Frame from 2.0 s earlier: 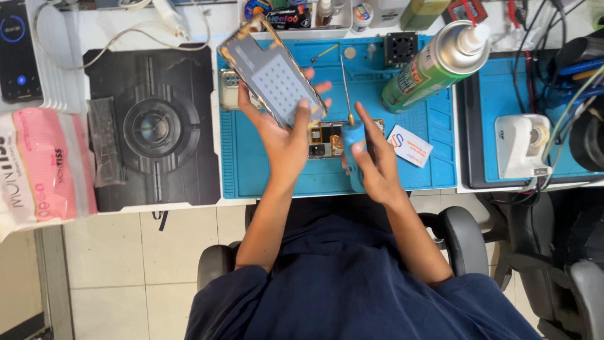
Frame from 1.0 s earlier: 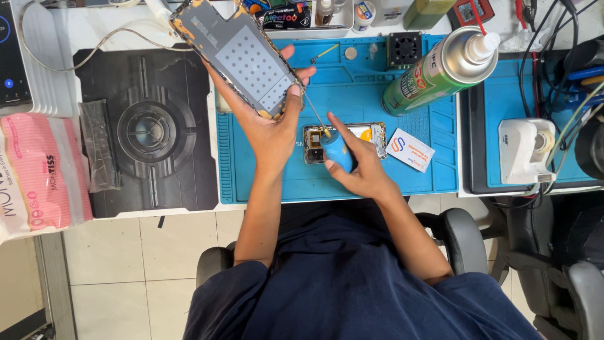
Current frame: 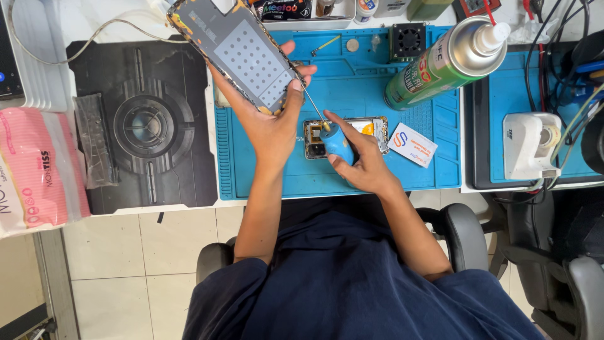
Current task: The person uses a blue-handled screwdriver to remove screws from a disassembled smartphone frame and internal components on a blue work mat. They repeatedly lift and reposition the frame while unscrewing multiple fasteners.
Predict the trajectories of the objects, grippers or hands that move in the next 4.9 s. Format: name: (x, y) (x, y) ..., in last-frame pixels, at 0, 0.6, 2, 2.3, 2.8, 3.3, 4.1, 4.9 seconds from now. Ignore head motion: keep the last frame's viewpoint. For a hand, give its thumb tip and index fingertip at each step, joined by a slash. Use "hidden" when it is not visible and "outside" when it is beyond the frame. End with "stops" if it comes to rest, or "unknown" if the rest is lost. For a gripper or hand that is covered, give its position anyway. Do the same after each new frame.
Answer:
gray phone back cover with orange adhesive edges: (236, 52) (241, 51) (268, 53) (277, 56) (282, 63) (283, 65) (281, 68) (285, 77)
blue-handled electric screwdriver: (337, 144) (338, 145) (343, 146) (345, 140) (345, 142) (349, 144) (356, 143) (357, 145)
left hand: (295, 78)/(213, 48) (299, 85)/(226, 51) (308, 85)/(260, 49) (301, 84)/(282, 59) (300, 84)/(303, 66) (306, 88)/(315, 74) (287, 78)/(308, 70) (300, 86)/(311, 72)
right hand: (332, 159)/(328, 111) (331, 158)/(331, 110) (336, 158)/(343, 111) (335, 150)/(346, 103) (336, 153)/(346, 107) (338, 152)/(351, 106) (345, 153)/(358, 107) (348, 156)/(358, 110)

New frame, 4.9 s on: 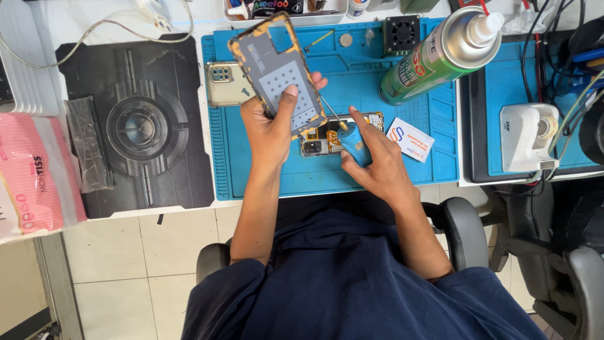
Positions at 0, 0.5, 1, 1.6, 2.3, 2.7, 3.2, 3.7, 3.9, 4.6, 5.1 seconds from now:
gray phone back cover with orange adhesive edges: (277, 76) (290, 89) (299, 96) (302, 106) (309, 113) (309, 114) (303, 115) (302, 122) (302, 123) (309, 135) (302, 153)
blue-handled electric screwdriver: (353, 144) (351, 139) (355, 138) (354, 139) (371, 137) (368, 140) (358, 146) (351, 152) (351, 153) (372, 146) (390, 156)
left hand: (294, 86)/(304, 71) (307, 90)/(296, 58) (310, 92)/(296, 81) (312, 92)/(301, 71) (319, 98)/(310, 59) (319, 98)/(298, 68) (311, 100)/(283, 74) (313, 92)/(279, 87) (314, 93)/(280, 89) (332, 108)/(311, 71) (333, 130)/(322, 115)
right hand: (345, 154)/(353, 108) (341, 149)/(354, 102) (345, 148)/(358, 101) (341, 146)/(357, 102) (363, 148)/(369, 101) (357, 149)/(372, 104) (350, 155)/(365, 111) (342, 161)/(354, 116) (341, 162)/(354, 118) (362, 155)/(370, 111) (385, 167)/(380, 128)

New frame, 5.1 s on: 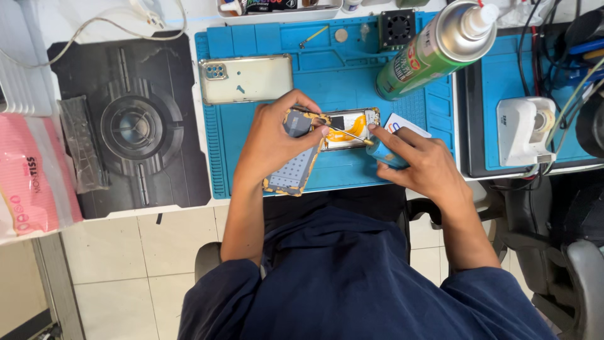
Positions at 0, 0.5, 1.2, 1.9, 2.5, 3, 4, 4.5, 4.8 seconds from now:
gray phone back cover with orange adhesive edges: (296, 152) (289, 161) (278, 159) (277, 159) (283, 160) (284, 161) (287, 172) (293, 167) (297, 159)
blue-handled electric screwdriver: (386, 154) (393, 155) (395, 155) (393, 157) (390, 153) (388, 153) (389, 149) (373, 155) (375, 131)
left hand: (327, 129)/(316, 114) (328, 142)/(324, 131) (323, 152)/(323, 139) (320, 160)/(323, 147) (328, 163)/(342, 135) (331, 164)/(348, 127) (331, 187)/(364, 113) (333, 176)/(344, 80) (326, 179)/(335, 68)
right hand: (381, 165)/(375, 126) (388, 168)/(377, 133) (395, 170)/(381, 137) (393, 170)/(379, 142) (388, 168)/(376, 135) (385, 167)/(375, 133) (388, 166)/(376, 134) (347, 163)/(363, 133) (346, 137)/(367, 109)

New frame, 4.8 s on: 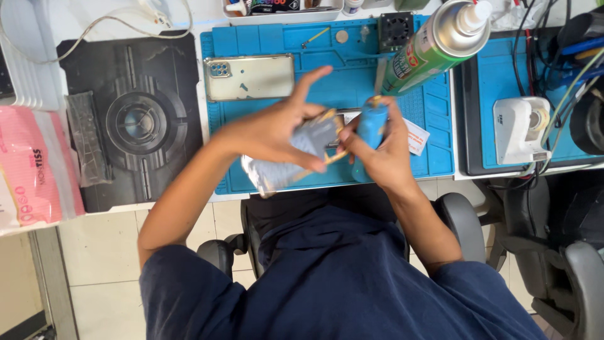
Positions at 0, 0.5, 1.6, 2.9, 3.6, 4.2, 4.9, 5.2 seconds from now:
gray phone back cover with orange adhesive edges: (294, 153) (275, 107) (260, 73) (267, 79) (277, 82) (271, 82) (283, 89) (286, 92)
blue-handled electric screwdriver: (371, 127) (364, 131) (357, 147) (355, 146) (354, 144) (354, 147) (350, 138) (350, 138)
left hand: (323, 173)/(331, 65) (315, 113)/(306, 81) (302, 95)/(299, 74) (301, 100)/(305, 83) (309, 103)/(313, 88) (299, 94)/(307, 87) (309, 97)/(319, 94) (310, 100)/(322, 97)
right hand: (343, 134)/(363, 106) (333, 123)/(361, 106) (348, 159)/(358, 122) (346, 155)/(355, 106) (346, 153)/(353, 105) (345, 154)/(355, 106) (342, 147)/(350, 99) (344, 146)/(351, 96)

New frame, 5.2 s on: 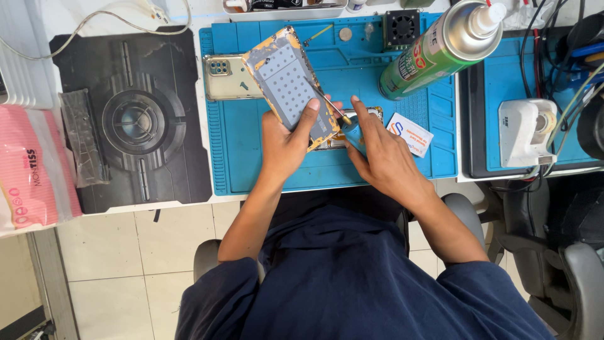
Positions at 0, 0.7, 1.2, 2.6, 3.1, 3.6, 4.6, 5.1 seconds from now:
gray phone back cover with orange adhesive edges: (291, 92) (288, 89) (275, 88) (283, 92) (282, 93) (281, 96) (284, 95) (296, 94)
blue-handled electric screwdriver: (356, 139) (364, 142) (357, 147) (357, 150) (353, 156) (354, 161) stops
left hand: (316, 100)/(327, 96) (314, 101)/(324, 98) (300, 96)/(299, 73) (313, 104)/(315, 92) (311, 105)/(315, 96) (309, 111)/(314, 101) (300, 99)/(312, 94) (314, 101)/(314, 79)
right hand: (349, 147)/(358, 96) (356, 152)/(362, 104) (347, 155)/(356, 107) (348, 157)/(350, 112) (345, 159)/(348, 116) (345, 165)/(348, 121) (336, 171)/(349, 124) (341, 167)/(354, 127)

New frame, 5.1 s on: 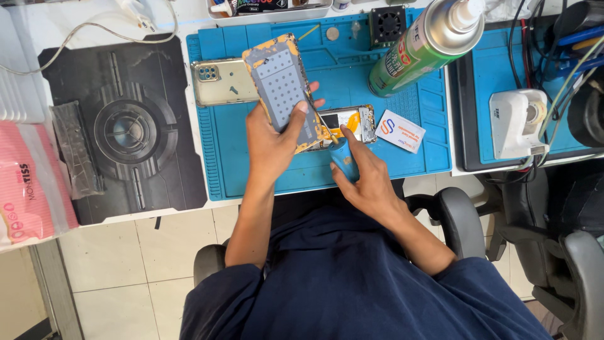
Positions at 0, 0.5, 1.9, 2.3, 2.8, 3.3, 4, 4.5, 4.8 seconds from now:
gray phone back cover with orange adhesive edges: (284, 96) (284, 101) (275, 99) (276, 96) (279, 101) (274, 102) (288, 110) (274, 106) (278, 106)
blue-handled electric screwdriver: (344, 161) (347, 163) (341, 169) (344, 163) (345, 168) (350, 164) (359, 151) (347, 162) (348, 160)
left hand: (302, 103)/(301, 81) (302, 109)/(305, 88) (304, 109)/(294, 86) (308, 107)/(299, 87) (307, 108)/(299, 87) (302, 108)/(293, 88) (312, 117)/(307, 99) (295, 100)/(296, 94) (300, 99)/(301, 92)
right hand: (334, 167)/(344, 126) (336, 167)/(346, 129) (330, 175)/(340, 136) (333, 166)/(346, 128) (334, 171)/(345, 134) (342, 169)/(350, 129) (346, 155)/(360, 117) (337, 165)/(343, 127) (338, 164)/(346, 125)

